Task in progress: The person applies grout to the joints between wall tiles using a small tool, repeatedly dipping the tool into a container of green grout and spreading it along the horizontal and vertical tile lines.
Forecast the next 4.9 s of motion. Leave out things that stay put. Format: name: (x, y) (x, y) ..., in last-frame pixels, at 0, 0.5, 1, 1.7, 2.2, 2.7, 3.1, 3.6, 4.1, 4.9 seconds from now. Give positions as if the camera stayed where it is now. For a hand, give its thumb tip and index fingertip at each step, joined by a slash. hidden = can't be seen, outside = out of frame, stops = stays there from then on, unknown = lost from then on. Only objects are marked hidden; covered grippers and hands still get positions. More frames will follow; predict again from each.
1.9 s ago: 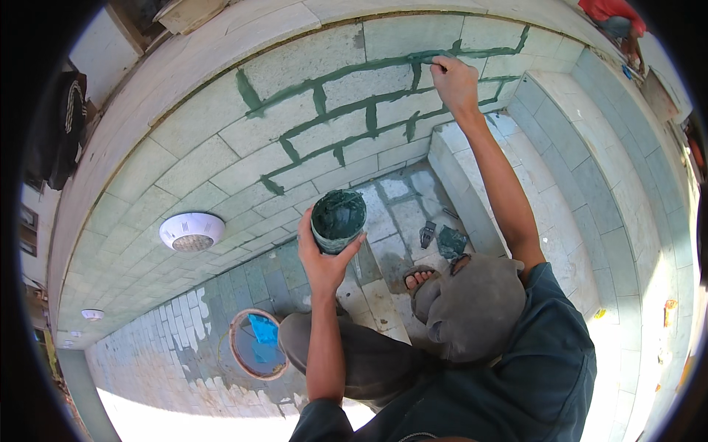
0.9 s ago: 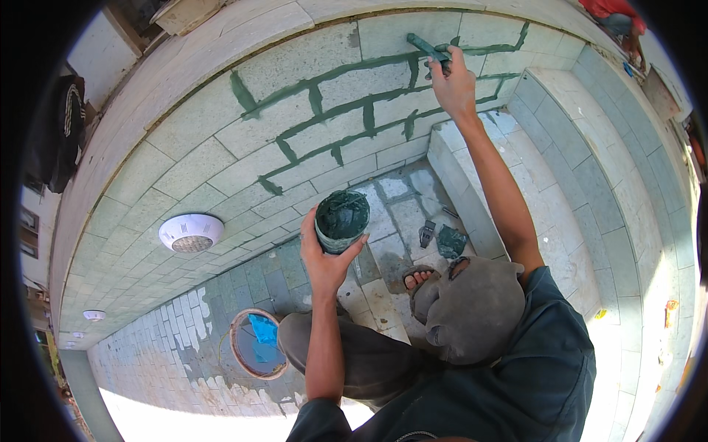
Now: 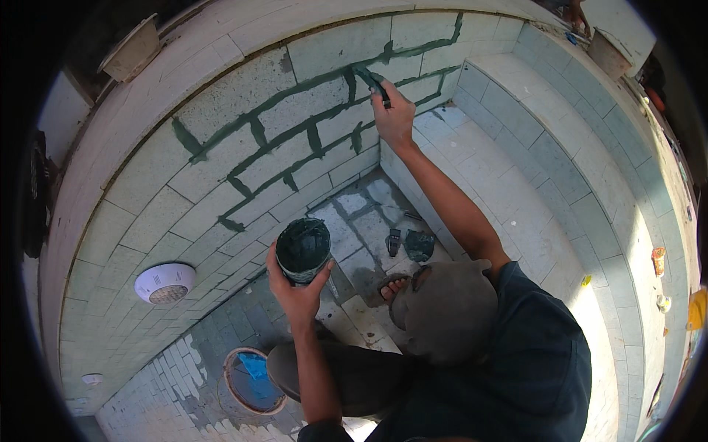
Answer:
cup of green grout: (303, 251) (302, 253) (300, 253) (297, 252) (298, 249) (298, 246) (278, 235) (282, 242) (289, 259) (295, 247)
small grout spreading tool: (373, 83) (358, 121) (349, 77) (355, 76) (360, 106) (358, 152) (327, 136) (285, 235) (296, 254) (294, 243)
right hand: (374, 93)/(375, 81) (359, 133)/(362, 120) (349, 94)/(353, 83) (355, 89)/(358, 76) (359, 112)/(362, 99) (360, 159)/(359, 147) (337, 141)/(335, 136) (301, 240)/(285, 232) (311, 258)/(303, 248) (302, 233)/(299, 227)

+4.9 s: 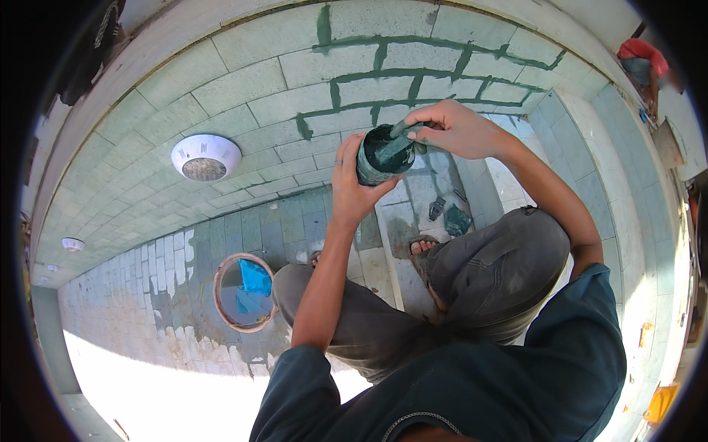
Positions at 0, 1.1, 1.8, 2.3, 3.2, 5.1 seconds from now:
cup of green grout: (385, 155) (366, 148) (365, 149) (377, 145) (371, 149) (371, 150)
small grout spreading tool: (396, 145) (467, 47) (444, 48) (448, 44) (455, 34) (446, 27)
left hand: (397, 174)/(365, 134) (386, 164)/(346, 135) (386, 165)/(346, 136) (394, 160)/(355, 131) (391, 164)/(352, 137) (390, 165)/(351, 138)
right hand: (411, 137)/(405, 136) (470, 57)/(467, 49) (446, 59)/(447, 48) (445, 59)/(447, 48) (452, 38)/(457, 29) (443, 43)/(450, 33)

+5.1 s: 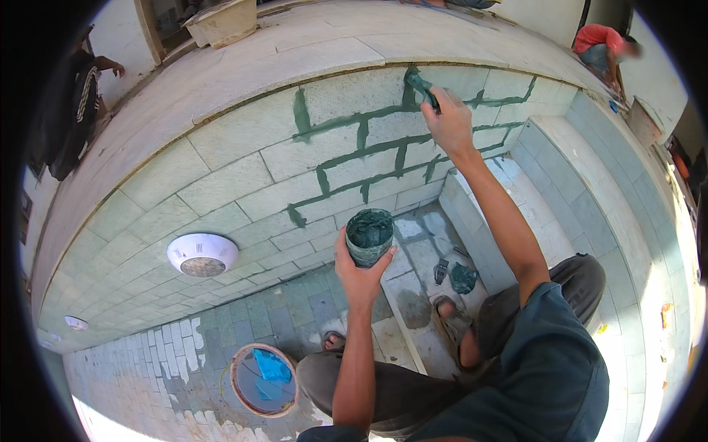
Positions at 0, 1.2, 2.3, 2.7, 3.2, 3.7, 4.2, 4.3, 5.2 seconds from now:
cup of green grout: (370, 236) (363, 234) (384, 253) (383, 250) (387, 248) (398, 243) (392, 245) (396, 247) (400, 246)
small grout spreading tool: (423, 90) (409, 109) hidden hidden (403, 234) (408, 227) (401, 245) (402, 245) (407, 244)
left hand: (392, 249)/(348, 227) (385, 245)/(347, 224) (407, 261)/(373, 225) (408, 258)/(373, 225) (408, 256)/(373, 226) (415, 259)/(378, 224) (412, 261)/(375, 228) (412, 261)/(377, 227) (418, 260)/(383, 228)
right hand: (422, 107)/(428, 95) (408, 126)/(408, 119) (399, 246)/(399, 241) (403, 248)/(403, 243) (409, 241)/(406, 237) (425, 232)/(414, 223) (420, 250)/(409, 243) (420, 246)/(409, 239) (421, 244)/(413, 239)

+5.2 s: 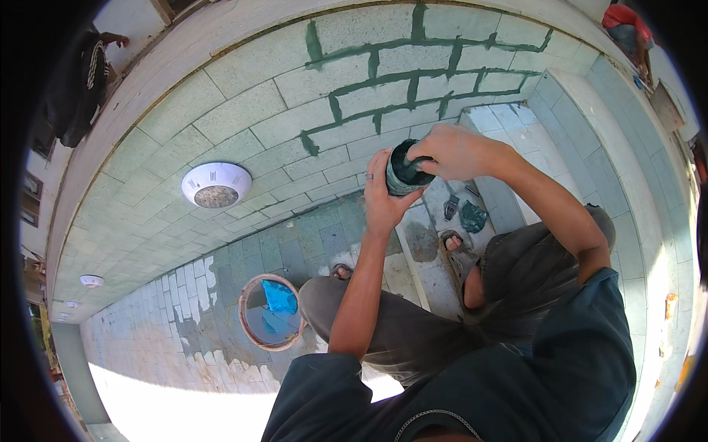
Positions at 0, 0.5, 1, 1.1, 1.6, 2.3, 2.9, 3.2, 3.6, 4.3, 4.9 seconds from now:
cup of green grout: (406, 169) (403, 167) (384, 167) (378, 167) (343, 156) (353, 146) (344, 148) (347, 149) stops
small grout spreading tool: (413, 165) (410, 161) (444, 100) (460, 87) (499, 56) (508, 61) (517, 46) (507, 33) (502, 50) (502, 55) (500, 56)
left hand: (424, 185)/(389, 149) (422, 184)/(387, 147) (403, 182)/(362, 153) (400, 183)/(359, 154) (369, 170)/(321, 147) (379, 161)/(329, 135) (370, 163)/(321, 138) (373, 163)/(323, 138) stops
right hand: (426, 165)/(418, 160) (425, 164)/(414, 160) (464, 102)/(448, 95) (482, 94)/(467, 82) (509, 66)/(504, 62) (512, 68)/(511, 67) (511, 55)/(519, 46) (508, 47)/(511, 37) (505, 60)/(507, 53) (506, 62)/(505, 53) (501, 66)/(502, 59)

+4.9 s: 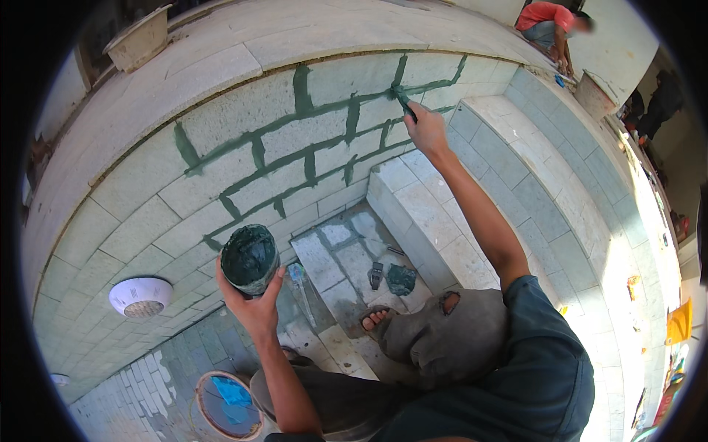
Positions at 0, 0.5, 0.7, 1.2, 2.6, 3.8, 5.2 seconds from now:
cup of green grout: (250, 260) (247, 261) (248, 260) (248, 260) (245, 251) (311, 281) (361, 286)
small grout spreading tool: (404, 102) (417, 72) (403, 99) (405, 94) (348, 222) (385, 222) hidden
left hand: (280, 271)/(224, 251) (278, 272)/(222, 253) (279, 271)/(223, 252) (278, 272)/(221, 253) (276, 257)/(225, 241) (339, 295)/(288, 266) (378, 303)/(347, 266)
right hand: (405, 114)/(407, 105) (416, 87)/(418, 76) (406, 110)/(407, 101) (405, 105)/(408, 96) (360, 231)/(353, 222) (401, 229)/(389, 222) (391, 286)/(385, 282)

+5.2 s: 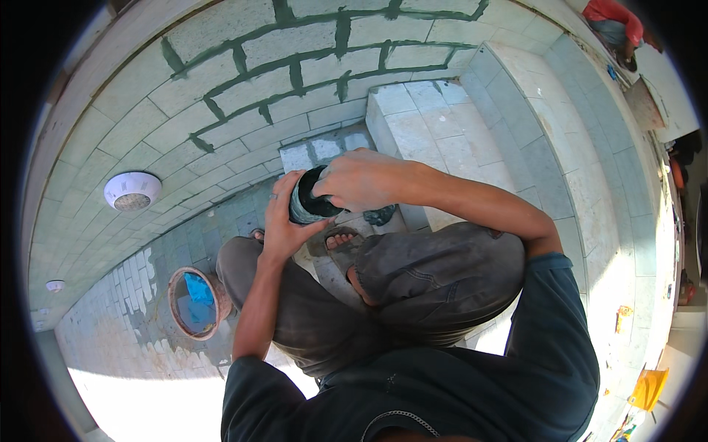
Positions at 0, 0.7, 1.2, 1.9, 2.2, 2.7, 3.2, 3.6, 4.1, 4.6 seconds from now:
cup of green grout: (313, 196) (301, 186) (209, 194) (185, 214) (187, 215) (185, 220) (189, 217) (190, 214) (192, 215) (206, 213)
small grout spreading tool: hidden (316, 155) (385, 78) (457, 86) (461, 81) (459, 76) (450, 78) (454, 80) (444, 76) (358, 105)
left hand: (329, 219)/(302, 172) (317, 207)/(278, 166) (236, 200)/(199, 187) (197, 214)/(172, 210) (197, 214)/(173, 210) (197, 218)/(173, 215) (200, 216)/(177, 214) (201, 214)/(177, 210) (204, 216)/(179, 211) (231, 223)/(191, 205)
right hand: (338, 202)/(334, 196) (342, 160)/(328, 148) (398, 88)/(390, 83) (455, 88)/(455, 95) (456, 82)/(459, 92) (456, 78)/(461, 86) (443, 81)/(450, 82) (453, 84)/(458, 82) (440, 80)/(449, 79) (366, 115)/(364, 110)

